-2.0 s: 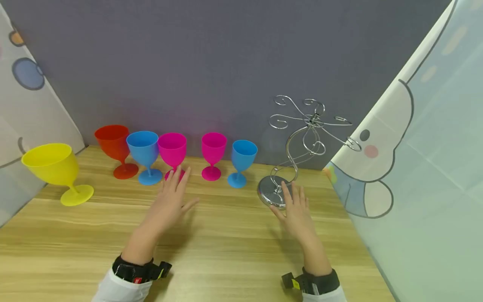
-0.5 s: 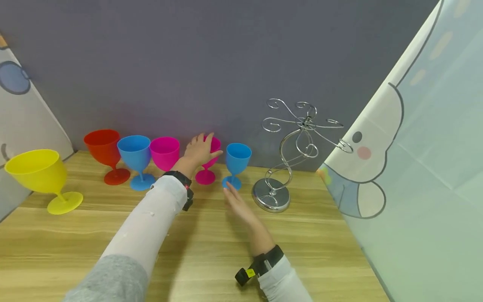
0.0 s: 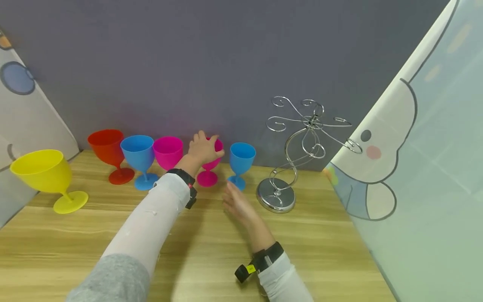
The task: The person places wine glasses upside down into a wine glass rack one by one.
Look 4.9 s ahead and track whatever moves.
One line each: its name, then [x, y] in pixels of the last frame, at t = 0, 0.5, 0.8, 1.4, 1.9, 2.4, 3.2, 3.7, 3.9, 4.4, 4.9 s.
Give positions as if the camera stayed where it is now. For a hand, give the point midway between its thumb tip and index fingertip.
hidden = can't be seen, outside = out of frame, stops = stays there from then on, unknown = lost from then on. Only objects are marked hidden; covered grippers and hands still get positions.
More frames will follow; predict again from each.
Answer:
pink plastic wine glass: [211, 158] [213, 155] [210, 154] [207, 163] [217, 177] [223, 184] [229, 184] [234, 184] stops
left hand: [218, 143] [217, 142] [210, 139] [187, 148] [185, 163] [193, 171] [199, 177] [209, 185] [211, 186] [215, 189] [218, 190]
right hand: [225, 184] [226, 185] [226, 185] [221, 183] [233, 179] [243, 176] [236, 185] [232, 187] stops

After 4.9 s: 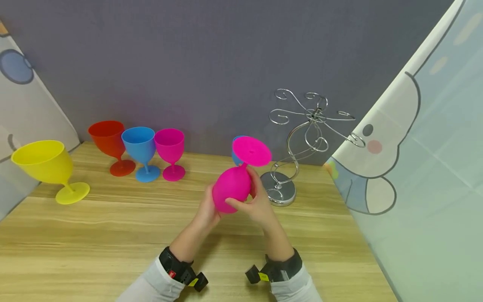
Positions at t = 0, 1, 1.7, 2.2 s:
pink plastic wine glass: [237, 181] [251, 167] [283, 152] [280, 142]
left hand: [220, 184] [229, 166] [253, 137] [259, 142]
right hand: [233, 182] [250, 169] [283, 150] [281, 138]

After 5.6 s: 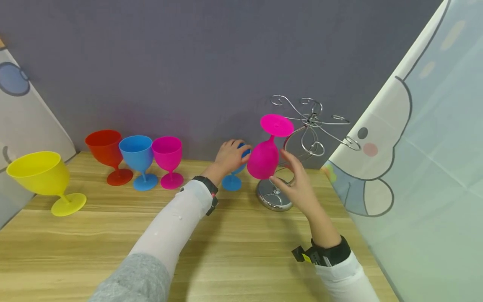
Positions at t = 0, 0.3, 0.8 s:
right hand: [276, 166] [272, 180] [333, 125]

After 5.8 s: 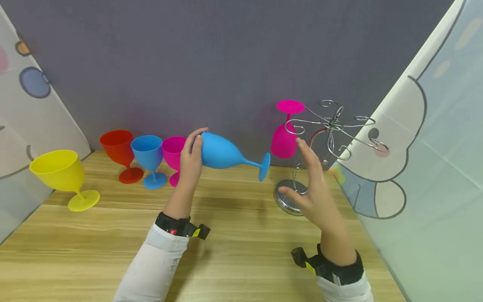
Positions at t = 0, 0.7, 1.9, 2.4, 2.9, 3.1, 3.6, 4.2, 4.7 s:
blue plastic wine glass: [229, 154] [228, 173] [250, 190] [250, 189] [253, 190] stops
left hand: [201, 132] [197, 157] [233, 184] [240, 187] [242, 190] [243, 191] [245, 191] [246, 192] [243, 186]
right hand: [292, 165] [273, 181] [252, 200] [252, 195] [252, 195] [253, 195] stops

